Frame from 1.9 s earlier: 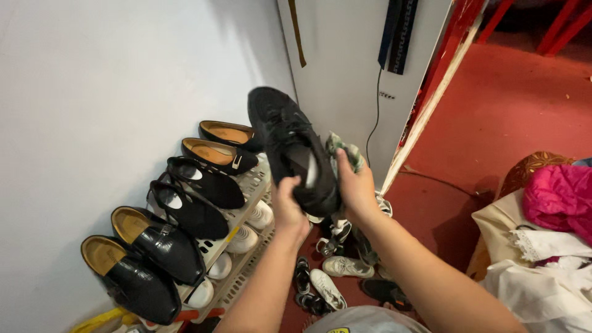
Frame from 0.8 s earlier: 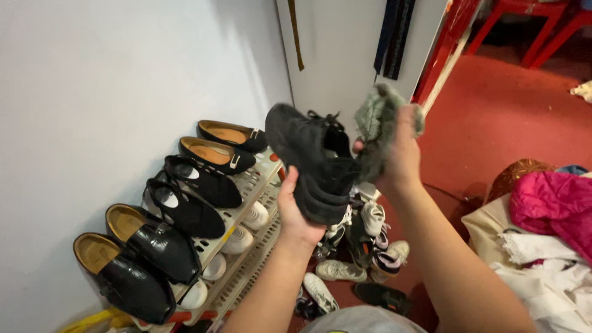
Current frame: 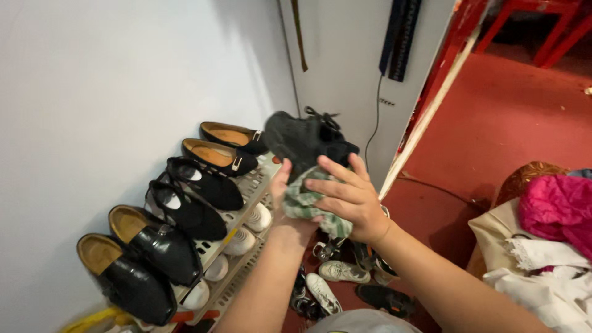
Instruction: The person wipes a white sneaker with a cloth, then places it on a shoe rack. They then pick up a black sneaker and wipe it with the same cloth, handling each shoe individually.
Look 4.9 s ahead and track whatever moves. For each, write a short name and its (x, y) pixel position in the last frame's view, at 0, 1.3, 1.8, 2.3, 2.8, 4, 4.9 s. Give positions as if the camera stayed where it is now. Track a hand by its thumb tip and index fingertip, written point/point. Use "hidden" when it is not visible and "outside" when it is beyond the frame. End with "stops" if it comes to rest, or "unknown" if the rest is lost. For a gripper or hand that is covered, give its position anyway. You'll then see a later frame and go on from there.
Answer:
black lace-up sneaker: (307, 146) (303, 160) (299, 167) (280, 175) (277, 178) (321, 179) (310, 178)
green checked cloth: (313, 199) (375, 172) (370, 198) (351, 172) (346, 192) (377, 116) (336, 137)
left hand: (284, 163)/(319, 167) (309, 178)/(322, 162) (293, 174)/(308, 162) (286, 179)/(309, 165) (282, 182)/(292, 172) (276, 205)/(295, 211) (285, 216)/(296, 227)
right hand: (314, 215)/(314, 202) (365, 176)/(360, 168) (357, 202)/(358, 193) (350, 165)/(336, 171) (340, 195)/(340, 184) (381, 108)/(381, 111) (328, 142)/(334, 138)

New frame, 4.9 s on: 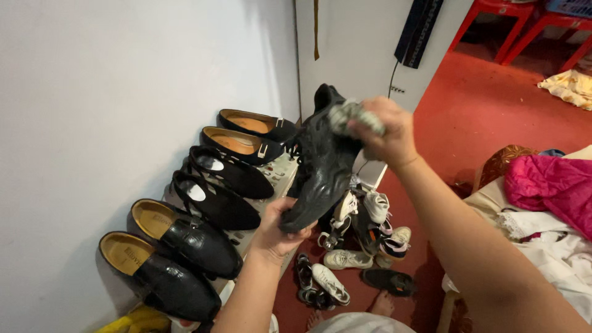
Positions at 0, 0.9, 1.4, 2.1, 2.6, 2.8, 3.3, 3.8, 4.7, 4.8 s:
black lace-up sneaker: (322, 162) (317, 160) (327, 153) (327, 161) (294, 157) (298, 158) (327, 178) (329, 181) (329, 191) (316, 184)
green checked cloth: (353, 118) (399, 92) (318, 187) (361, 160) (368, 175) (351, 176) (347, 128) (358, 129) (351, 123) (328, 152)
left hand: (298, 200)/(310, 210) (305, 190)/(316, 179) (309, 202)/(307, 173) (312, 196)/(299, 168) (269, 188)/(302, 172) (275, 187)/(305, 169) (292, 190)/(340, 180) (295, 189)/(342, 183) (294, 193)/(345, 186) (284, 191)/(327, 181)
right hand: (345, 123)/(351, 119) (403, 93)/(405, 77) (341, 198)/(323, 200) (358, 192)/(353, 151) (379, 192)/(372, 164) (356, 205)/(353, 180) (348, 141)/(350, 122) (354, 143)/(360, 123) (347, 136)/(356, 117) (324, 175)/(334, 153)

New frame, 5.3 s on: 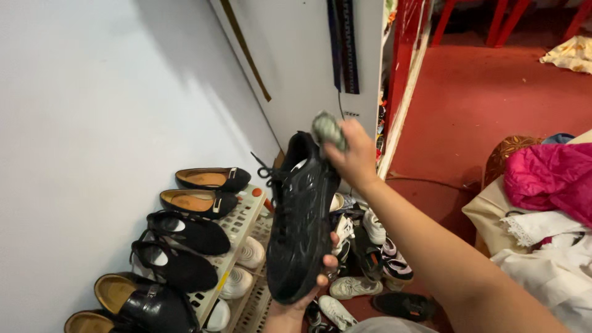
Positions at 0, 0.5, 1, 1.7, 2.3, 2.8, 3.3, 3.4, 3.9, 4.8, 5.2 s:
black lace-up sneaker: (301, 217) (280, 194) (290, 196) (279, 199) (283, 183) (289, 213) (284, 183) (284, 209) (251, 188) (221, 191) (227, 192)
green checked cloth: (328, 131) (309, 198) (298, 149) (286, 151) (266, 208) (268, 178) (266, 209) (256, 184) (250, 229) (285, 187) (279, 190)
left hand: (279, 234)/(321, 216) (244, 214)/(284, 195) (270, 210)/(302, 198) (266, 217)/(268, 190) (287, 230)/(273, 195) (280, 226)/(270, 193) (293, 231)/(282, 199) (276, 229)/(270, 193) (230, 217)/(250, 206) (240, 202)/(213, 202) (234, 204)/(268, 178)
right hand: (326, 143)/(332, 127) (310, 220)/(308, 201) (298, 171)/(305, 147) (288, 161)/(281, 144) (284, 218)/(266, 213) (295, 197)/(272, 193) (285, 218)/(262, 223) (285, 192)/(259, 191) (277, 257)/(262, 246) (298, 164)/(292, 171) (309, 181)/(304, 168)

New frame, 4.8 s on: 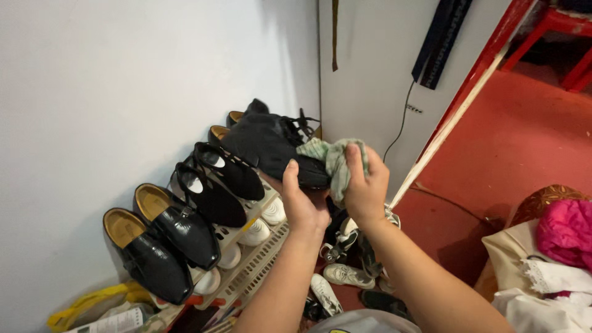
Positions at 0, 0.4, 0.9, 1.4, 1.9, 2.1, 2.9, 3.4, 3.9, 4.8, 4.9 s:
black lace-up sneaker: (273, 150) (281, 151) (269, 140) (265, 148) (259, 169) (261, 174) (266, 170) (287, 164) (294, 154) (334, 175) (339, 179)
green checked cloth: (338, 163) (334, 163) (360, 153) (364, 148) (354, 154) (367, 141) (358, 163) (391, 150) (370, 179) (364, 175) (371, 175)
left hand: (290, 165)/(260, 159) (285, 165)/(324, 149) (291, 172)/(300, 153) (298, 173)/(299, 150) (313, 165)/(307, 152) (323, 173)/(305, 157) (317, 172)/(317, 156) (321, 189)/(320, 167) (334, 195)/(333, 179) (355, 223)/(343, 180) (357, 225)/(343, 177)
right hand: (359, 143)/(348, 149) (369, 162)/(364, 148) (383, 134)/(356, 136) (373, 133)/(371, 131) (343, 151)/(354, 158) (364, 125)/(368, 140) (346, 158)/(360, 164) (402, 126)/(393, 130) (368, 157)/(367, 158) (353, 158)/(356, 148) (367, 151)/(362, 153)

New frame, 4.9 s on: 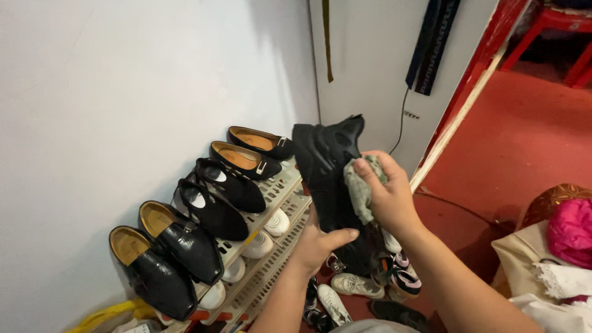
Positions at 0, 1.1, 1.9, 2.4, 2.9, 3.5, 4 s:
black lace-up sneaker: (333, 190) (330, 234) (344, 214) (350, 216) (325, 215) (322, 196) (329, 190)
green checked cloth: (364, 185) (333, 181) (369, 122) (348, 154) (346, 132) (425, 140) (362, 167)
left hand: (352, 235)/(338, 188) (340, 223)/(328, 186) (334, 227)/(327, 185) (337, 242)/(324, 186) (294, 226)/(330, 196) (314, 229)/(303, 179) (336, 230)/(306, 163)
right hand: (359, 162)/(355, 163) (340, 200)/(324, 183) (380, 106)/(364, 98) (329, 128)/(320, 145) (328, 149)/(313, 143) (404, 119)/(400, 117) (349, 160)/(348, 142)

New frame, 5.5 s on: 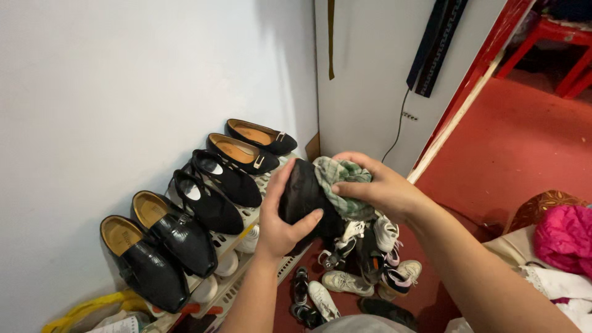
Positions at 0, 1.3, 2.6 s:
black lace-up sneaker: (307, 202) (316, 216) (320, 222)
green checked cloth: (344, 185) (331, 188) (347, 185)
left hand: (317, 213)/(293, 162) (320, 211)/(304, 162) (279, 189)/(297, 174)
right hand: (335, 187)/(329, 166) (330, 191)/(327, 170) (347, 190)/(336, 178)

